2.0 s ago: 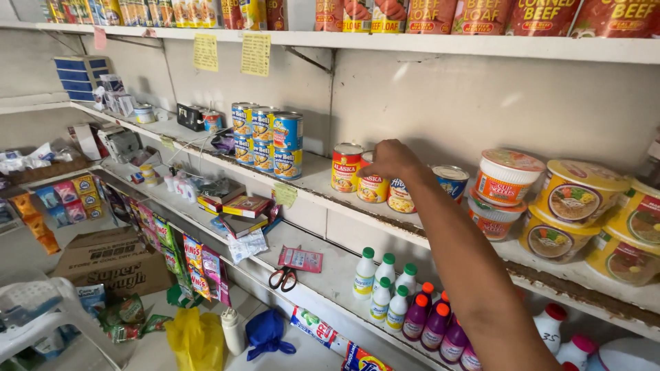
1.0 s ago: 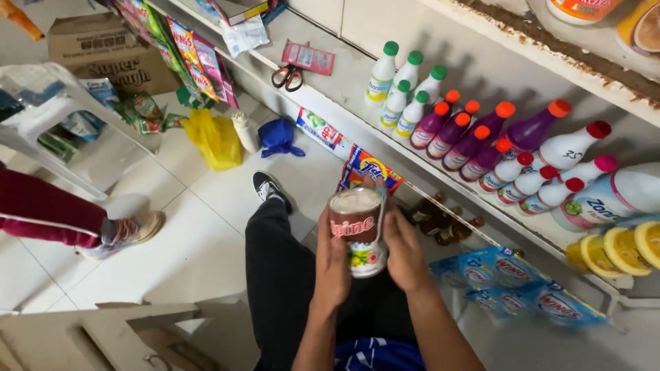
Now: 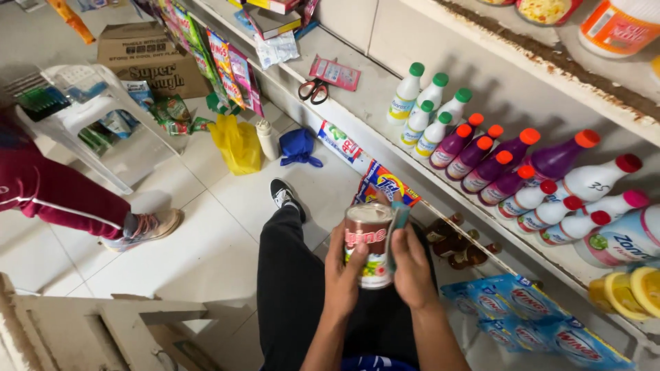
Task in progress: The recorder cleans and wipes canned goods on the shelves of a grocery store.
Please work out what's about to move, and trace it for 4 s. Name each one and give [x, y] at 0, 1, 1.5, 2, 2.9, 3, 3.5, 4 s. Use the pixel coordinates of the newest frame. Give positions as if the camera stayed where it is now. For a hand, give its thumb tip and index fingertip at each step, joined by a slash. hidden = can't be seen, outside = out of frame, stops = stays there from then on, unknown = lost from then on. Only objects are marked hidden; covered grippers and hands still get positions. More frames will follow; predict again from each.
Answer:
brown Alpine milk can: [369, 245] [373, 242] [366, 237] [368, 233] [360, 234] [367, 237] [359, 233] [366, 237]
teal and grey cleaning cloth: [396, 232] [396, 249] [387, 250] [389, 247] [384, 249] [388, 246] [379, 245] [375, 247]
left hand: [363, 246]/[356, 218] [384, 251]/[362, 214] [369, 245]/[350, 211] [368, 240]/[350, 210] [342, 230]/[356, 211] [359, 239]/[357, 210] [355, 240]/[355, 211] [355, 236]/[355, 207]
right hand: [393, 233]/[387, 203] [393, 246]/[392, 217] [387, 247]/[378, 223] [386, 244]/[380, 224] [376, 249]/[378, 216] [384, 242]/[381, 217] [369, 258]/[386, 206] [383, 233]/[385, 203]

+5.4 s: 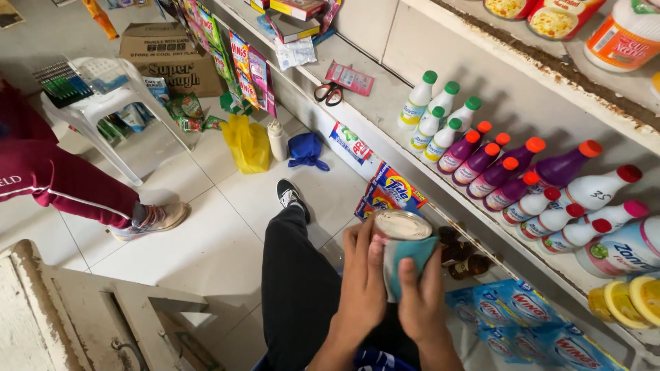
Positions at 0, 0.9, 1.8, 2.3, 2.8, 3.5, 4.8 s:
brown Alpine milk can: [400, 247] [390, 256] [379, 257] [386, 256] [384, 257] [366, 253] [405, 250]
teal and grey cleaning cloth: [408, 263] [397, 287] [382, 295] [386, 288] [384, 289] [370, 282] [424, 267]
left hand: [378, 243]/[378, 215] [362, 250]/[379, 223] [347, 246]/[372, 229] [354, 240]/[377, 229] [354, 242]/[376, 232] [338, 235]/[357, 228] [414, 264]/[386, 223]
right hand: [407, 261]/[416, 232] [391, 282]/[415, 233] [388, 283]/[404, 231] [396, 276]/[409, 229] [393, 276]/[405, 230] [379, 272]/[387, 234] [437, 256]/[420, 238]

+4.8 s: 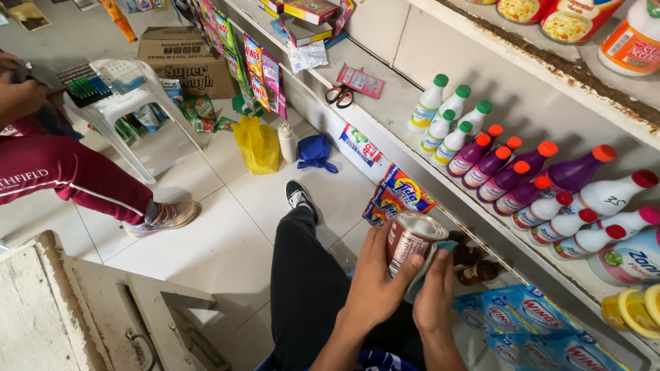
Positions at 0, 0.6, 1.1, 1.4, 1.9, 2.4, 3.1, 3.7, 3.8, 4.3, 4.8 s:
brown Alpine milk can: [412, 247] [409, 247] [404, 245] [406, 244] [412, 246] [416, 249] [409, 251] [398, 253] [399, 253] [405, 258] [412, 259]
teal and grey cleaning cloth: [431, 266] [419, 261] [416, 259] [417, 262] [419, 266] [422, 268] [427, 269] [418, 271] [417, 271] [432, 267] [433, 277]
left hand: [421, 260]/[395, 220] [407, 249]/[394, 215] [400, 243]/[389, 214] [402, 246]/[386, 214] [403, 251]/[392, 213] [403, 249]/[395, 215] [394, 245]/[392, 221] [372, 234]/[386, 222] [377, 237]/[385, 222] [393, 247]/[393, 226] [404, 263]/[395, 223]
right hand: [445, 255]/[428, 237] [429, 251]/[422, 233] [425, 249]/[418, 232] [427, 251]/[423, 227] [415, 263]/[422, 231] [424, 263]/[426, 235] [445, 262]/[422, 242] [426, 262]/[411, 246] [421, 262]/[411, 242] [447, 256]/[421, 236] [458, 262]/[427, 235]

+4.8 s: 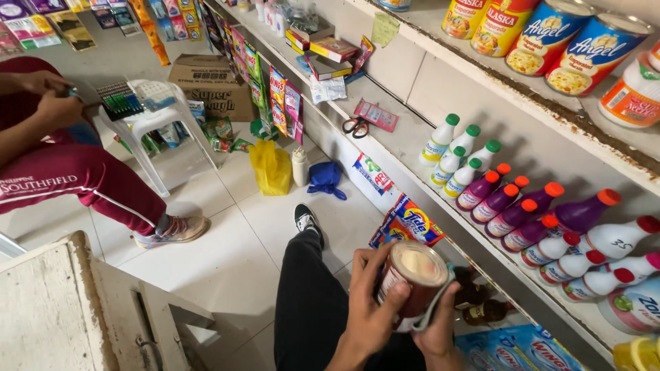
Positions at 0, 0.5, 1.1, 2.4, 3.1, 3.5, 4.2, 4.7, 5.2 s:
brown Alpine milk can: [412, 283] [414, 289] [413, 287] [390, 283] [384, 267] [383, 267] [383, 270] [394, 270] [389, 270]
teal and grey cleaning cloth: [433, 304] [439, 297] [433, 293] [417, 293] [405, 293] [405, 291] [407, 292] [413, 290] [408, 288]
left hand: [406, 285]/[398, 246] [398, 274]/[392, 242] [396, 271]/[393, 243] [390, 323]/[375, 250] [381, 281]/[352, 231] [386, 279]/[360, 227] [396, 290]/[363, 226] [403, 284]/[381, 226] [399, 285]/[373, 224]
right hand: [458, 290]/[427, 262] [449, 276]/[426, 268] [446, 285]/[422, 264] [415, 285]/[399, 265] [408, 279]/[395, 262] [400, 283]/[403, 247] [406, 288]/[392, 266] [421, 281]/[405, 263] [413, 281]/[401, 264]

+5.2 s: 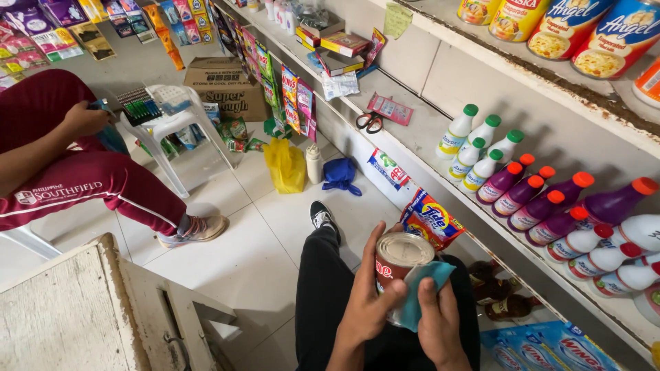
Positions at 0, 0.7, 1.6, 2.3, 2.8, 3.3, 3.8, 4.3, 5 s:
brown Alpine milk can: [402, 272] [405, 275] [403, 274] [394, 284] [413, 304] [430, 298] [429, 297] [427, 284] [424, 283]
teal and grey cleaning cloth: [423, 291] [431, 293] [419, 291] [421, 283] [442, 287] [458, 280] [453, 285] [434, 282] [451, 275]
left hand: [409, 289]/[386, 224] [423, 312]/[389, 226] [400, 287]/[390, 224] [376, 265]/[400, 238] [431, 334]/[420, 252] [437, 357]/[439, 264] [422, 351]/[424, 263] [427, 333]/[426, 249] [424, 329]/[398, 230]
right hand: [428, 284]/[417, 266] [433, 285]/[423, 262] [412, 294]/[425, 255] [421, 284]/[408, 266] [467, 286]/[427, 265] [481, 270]/[443, 261] [459, 282]/[434, 261] [425, 280]/[435, 248] [465, 271]/[434, 251]

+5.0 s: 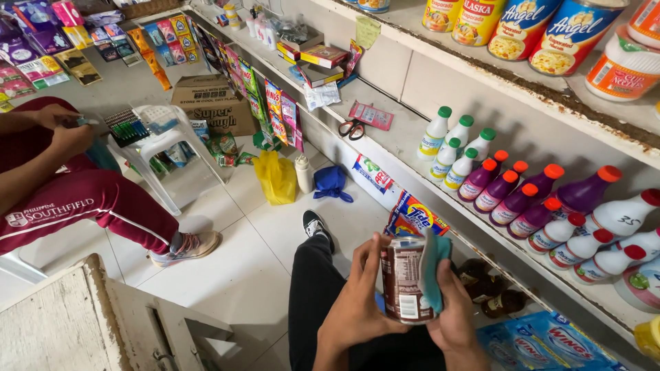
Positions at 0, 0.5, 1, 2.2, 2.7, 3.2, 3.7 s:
brown Alpine milk can: [408, 280] [412, 278] [413, 281] [392, 275] [398, 277] [393, 268] [345, 258]
teal and grey cleaning cloth: [434, 270] [418, 272] [442, 281] [406, 272] [418, 265] [417, 259] [342, 281]
left hand: [412, 324]/[376, 231] [408, 320]/[396, 241] [413, 325]/[379, 240] [403, 315]/[369, 230] [401, 317]/[379, 231] [406, 325]/[368, 225] [336, 259]/[323, 225]
right hand: [447, 264]/[417, 249] [419, 271]/[416, 255] [447, 276]/[417, 270] [420, 262]/[397, 257] [427, 256]/[402, 251] [427, 246]/[398, 237] [344, 294]/[350, 243]

